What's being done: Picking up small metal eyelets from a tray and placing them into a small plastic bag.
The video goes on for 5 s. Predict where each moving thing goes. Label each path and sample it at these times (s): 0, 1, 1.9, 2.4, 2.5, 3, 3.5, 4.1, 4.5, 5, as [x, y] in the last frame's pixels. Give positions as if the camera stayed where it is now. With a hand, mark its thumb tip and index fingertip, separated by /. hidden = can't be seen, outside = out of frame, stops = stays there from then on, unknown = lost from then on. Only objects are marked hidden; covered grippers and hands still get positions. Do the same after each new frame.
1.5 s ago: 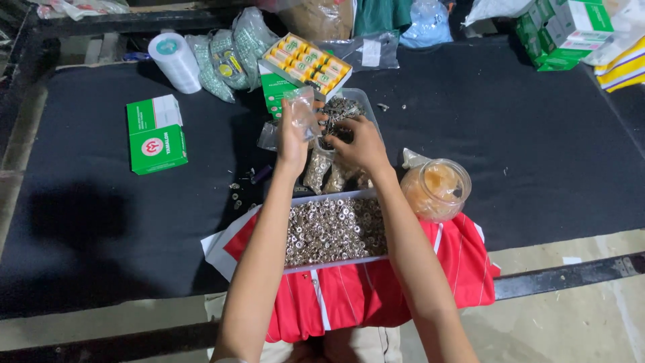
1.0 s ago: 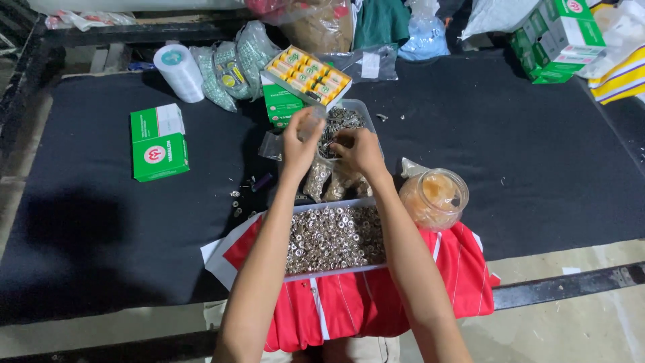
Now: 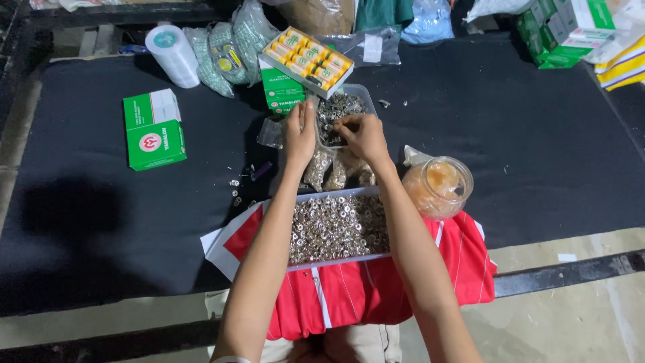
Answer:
small clear plastic bag: [307, 111] [325, 118] [327, 118] [328, 117] [328, 117] [318, 111] [302, 114] [299, 112] [319, 119] [327, 121]
left hand: [312, 104]/[311, 103] [341, 121]/[328, 95] [336, 123]/[333, 99] [340, 123]/[334, 99] [343, 122]/[332, 99] [326, 110]/[323, 98] [287, 101]/[297, 102] [319, 108]/[296, 98] [335, 121]/[316, 108] [337, 131]/[331, 104]
right hand: [335, 125]/[333, 120] [357, 101]/[355, 95] [345, 106]/[344, 95] [347, 104]/[342, 93] [348, 104]/[340, 89] [351, 102]/[347, 92] [331, 137]/[331, 124] [341, 116]/[342, 110] [349, 109]/[352, 106] [343, 106]/[345, 98]

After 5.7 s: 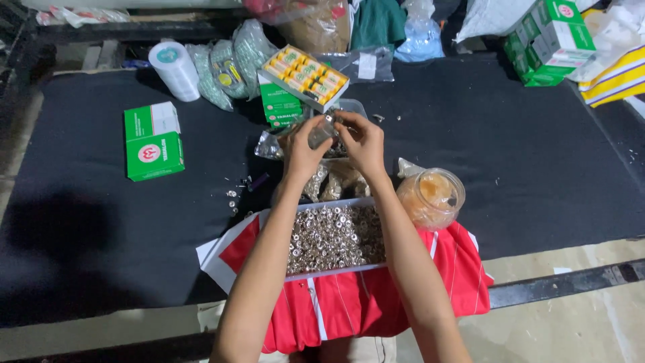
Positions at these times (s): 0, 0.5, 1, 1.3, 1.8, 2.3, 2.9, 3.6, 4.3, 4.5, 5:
small clear plastic bag: [321, 133] [323, 133] [316, 130] [287, 130] [280, 125] [321, 131] [317, 131] [317, 137] [318, 136] [313, 136] [303, 133]
left hand: [332, 140]/[324, 117] [327, 141]/[324, 117] [330, 128]/[320, 114] [268, 119]/[269, 112] [290, 122]/[273, 117] [337, 131]/[332, 117] [328, 137]/[315, 115] [323, 146]/[323, 125] [325, 141]/[321, 122] [323, 133]/[318, 122] [293, 117]/[313, 128]
right hand: [334, 125]/[336, 113] [344, 130]/[329, 105] [341, 120]/[344, 110] [322, 151]/[332, 135] [320, 147]/[321, 138] [347, 124]/[349, 123] [332, 132]/[338, 122] [339, 140]/[331, 117] [333, 127]/[329, 111] [344, 126]/[340, 112] [329, 149]/[329, 137]

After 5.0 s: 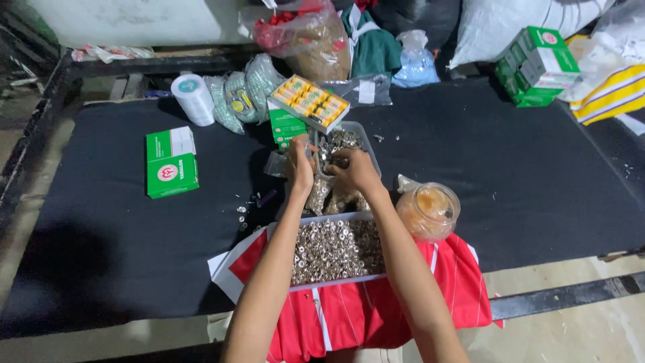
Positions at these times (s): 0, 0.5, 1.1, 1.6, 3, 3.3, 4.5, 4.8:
small clear plastic bag: [307, 151] [311, 145] [318, 152] [320, 149] [325, 143] [323, 132] [327, 141] [331, 145]
left hand: [299, 137]/[317, 147] [315, 138]/[317, 141] [334, 152]/[325, 150] [334, 147]/[325, 159] [336, 143]/[325, 133] [333, 135]/[323, 128] [337, 150]/[330, 129] [340, 156]/[336, 133]
right hand: [332, 165]/[332, 155] [338, 148]/[338, 144] [333, 172]/[336, 158] [331, 179]/[337, 165] [337, 164]/[331, 158] [329, 162]/[329, 155] [348, 135]/[346, 127] [341, 140]/[336, 135]

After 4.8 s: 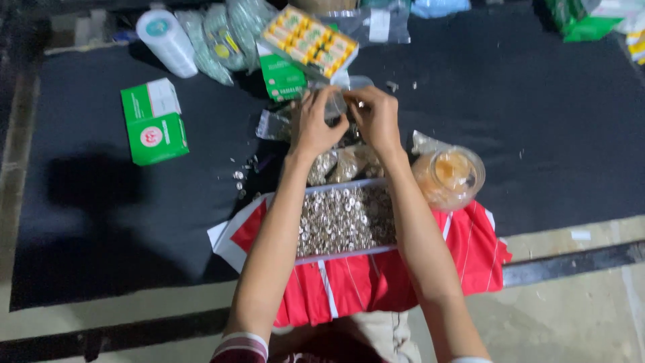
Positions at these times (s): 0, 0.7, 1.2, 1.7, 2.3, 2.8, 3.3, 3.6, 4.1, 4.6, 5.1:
small clear plastic bag: [334, 104] [333, 110] [321, 97] [326, 105] [300, 101] [301, 99] [306, 100] [311, 103] [312, 106] [305, 103] [305, 101]
left hand: [345, 117]/[340, 90] [342, 118]/[339, 93] [316, 93]/[314, 71] [330, 96]/[333, 102] [322, 92]/[299, 89] [323, 91]/[296, 87] [319, 93]/[305, 85] [328, 101]/[307, 86] [326, 102]/[310, 97] [313, 96]/[303, 90] [325, 92]/[291, 80]
right hand: [346, 98]/[340, 93] [351, 109]/[345, 93] [345, 100]/[343, 88] [338, 102]/[343, 101] [332, 136]/[334, 112] [327, 137]/[328, 118] [337, 123]/[334, 115] [343, 114]/[340, 108] [329, 132]/[328, 117] [334, 125]/[333, 117] [327, 133]/[329, 114]

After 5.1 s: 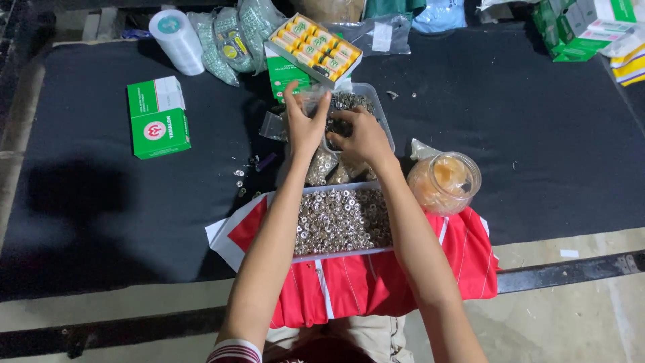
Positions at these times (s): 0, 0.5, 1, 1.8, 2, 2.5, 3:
small clear plastic bag: [310, 102] [318, 106] [320, 107] [326, 113] stops
left hand: [331, 95]/[298, 82] [333, 102]/[320, 99] [335, 111]/[316, 102] [333, 118]/[332, 107] [332, 115]/[330, 105] [341, 109]/[331, 98] [343, 110]/[334, 95]
right hand: [330, 135]/[333, 116] [328, 134]/[332, 120] [331, 135]/[332, 126] [345, 107]/[341, 101] [335, 109]/[330, 99] [339, 103]/[328, 92] [337, 103]/[332, 93]

